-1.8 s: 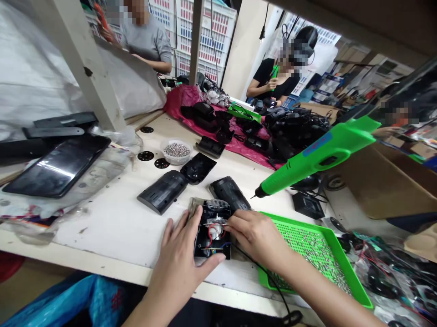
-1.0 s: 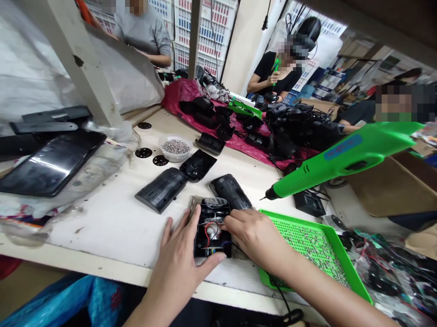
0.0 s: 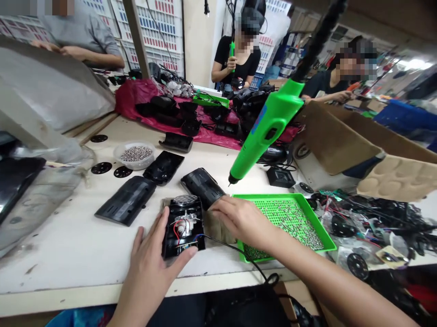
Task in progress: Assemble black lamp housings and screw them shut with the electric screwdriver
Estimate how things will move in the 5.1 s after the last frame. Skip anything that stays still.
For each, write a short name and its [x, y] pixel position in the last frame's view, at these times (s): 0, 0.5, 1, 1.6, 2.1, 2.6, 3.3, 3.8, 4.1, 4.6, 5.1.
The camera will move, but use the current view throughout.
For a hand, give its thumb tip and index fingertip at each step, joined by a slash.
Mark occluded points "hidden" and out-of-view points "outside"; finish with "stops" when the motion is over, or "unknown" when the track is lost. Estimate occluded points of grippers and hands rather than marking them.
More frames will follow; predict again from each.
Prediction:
left hand: [187, 241]/[168, 207] [191, 243]/[170, 207] [193, 241]/[170, 206] [182, 255]/[188, 241] [187, 252]/[191, 243] [192, 248]/[197, 240] [191, 251]/[194, 241] [190, 253]/[194, 244] [190, 255]/[193, 244] [188, 255]/[193, 240] [189, 257]/[191, 244]
right hand: [215, 212]/[211, 212] [199, 222]/[201, 226] [201, 219]/[205, 220] [230, 251]/[224, 241] [226, 241]/[217, 243] [219, 224]/[216, 231] [212, 238]/[207, 240] [207, 238]/[201, 240] [212, 244]/[206, 246] [203, 252]/[202, 242] [204, 242]/[195, 226]

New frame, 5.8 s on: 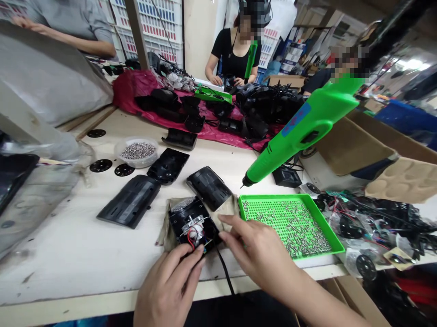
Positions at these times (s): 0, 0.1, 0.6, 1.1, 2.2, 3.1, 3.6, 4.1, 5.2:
left hand: [198, 261]/[202, 247] [198, 261]/[202, 247] [201, 261]/[203, 248] [199, 261]/[202, 251] [199, 261]/[202, 248] [198, 261]/[203, 249] [177, 263]/[181, 243] [192, 250]/[168, 216] [202, 246]/[172, 208]
right hand: [221, 237]/[216, 223] [225, 241]/[221, 231] [222, 254]/[216, 252] [209, 218]/[209, 220] [218, 213]/[207, 212] [211, 218]/[209, 222] [231, 215]/[224, 204] [213, 218]/[211, 218] [213, 219]/[212, 219]

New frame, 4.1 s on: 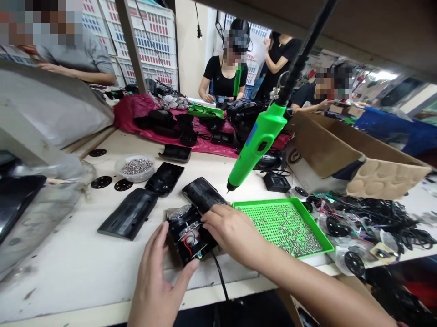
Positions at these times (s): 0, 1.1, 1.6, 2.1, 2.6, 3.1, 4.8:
black lamp housing with wiring and cord: [191, 236] [193, 233] [192, 236] [183, 246] [182, 245] [183, 248] [186, 246]
curved black housing cover: [204, 195] [204, 195] [204, 195] [204, 195] [201, 197] [199, 232] [186, 234]
left hand: [187, 256]/[165, 224] [197, 252]/[168, 217] [194, 254]/[165, 219] [155, 233]/[169, 221] [154, 237]/[168, 224] [157, 236]/[177, 222] unknown
right hand: [207, 224]/[205, 225] [207, 225]/[206, 226] [215, 233]/[207, 233] [211, 223]/[204, 217] [208, 215]/[211, 185] [214, 261]/[219, 213] [198, 261]/[207, 222]

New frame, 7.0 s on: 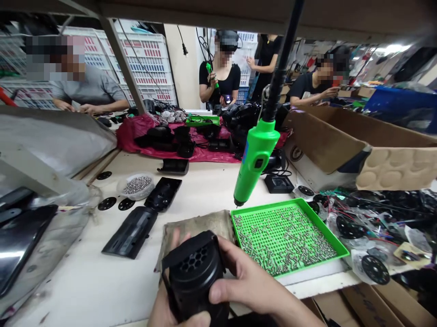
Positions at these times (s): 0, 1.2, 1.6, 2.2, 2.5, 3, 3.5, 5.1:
black lamp housing with wiring and cord: [194, 286] hidden [188, 268] [191, 275] [194, 273] [194, 270] [198, 272] [192, 262]
curved black housing cover: [198, 275] hidden [188, 259] [191, 267] [194, 266] [196, 265] [199, 265] [192, 254]
green electric screwdriver: [255, 163] [255, 163] [245, 155] [246, 175] [324, 203] [290, 217] hidden hidden

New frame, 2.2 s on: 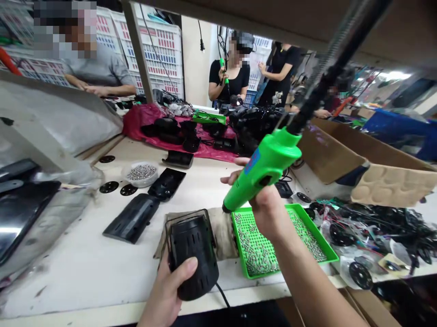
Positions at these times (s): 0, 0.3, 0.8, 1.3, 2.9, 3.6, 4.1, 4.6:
black lamp housing with wiring and cord: [193, 261] [195, 260] [196, 257] [199, 259] [193, 249] stops
curved black housing cover: [193, 253] [196, 253] [198, 253] [201, 252] [193, 242] [196, 245] [194, 241] [193, 245]
green electric screwdriver: [263, 170] [342, 196] [312, 207] hidden [361, 263] [330, 249] [326, 294] [360, 274]
left hand: [196, 250]/[185, 228] [201, 247]/[187, 227] [205, 245]/[189, 227] [212, 251]/[194, 228] [195, 234]/[185, 219] [204, 239]/[190, 225] [205, 240]/[193, 224] [195, 240]/[186, 224]
right hand: [252, 183]/[235, 171] [324, 213]/[277, 174] [307, 235]/[251, 195] unknown

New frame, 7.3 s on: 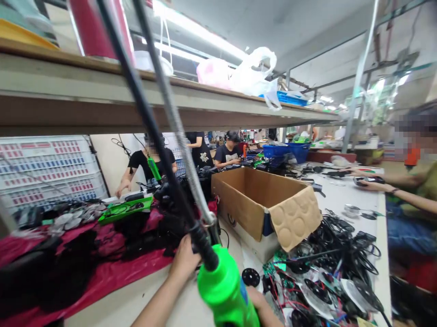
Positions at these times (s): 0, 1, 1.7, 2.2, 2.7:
green electric screwdriver: hidden [187, 297] outside stops

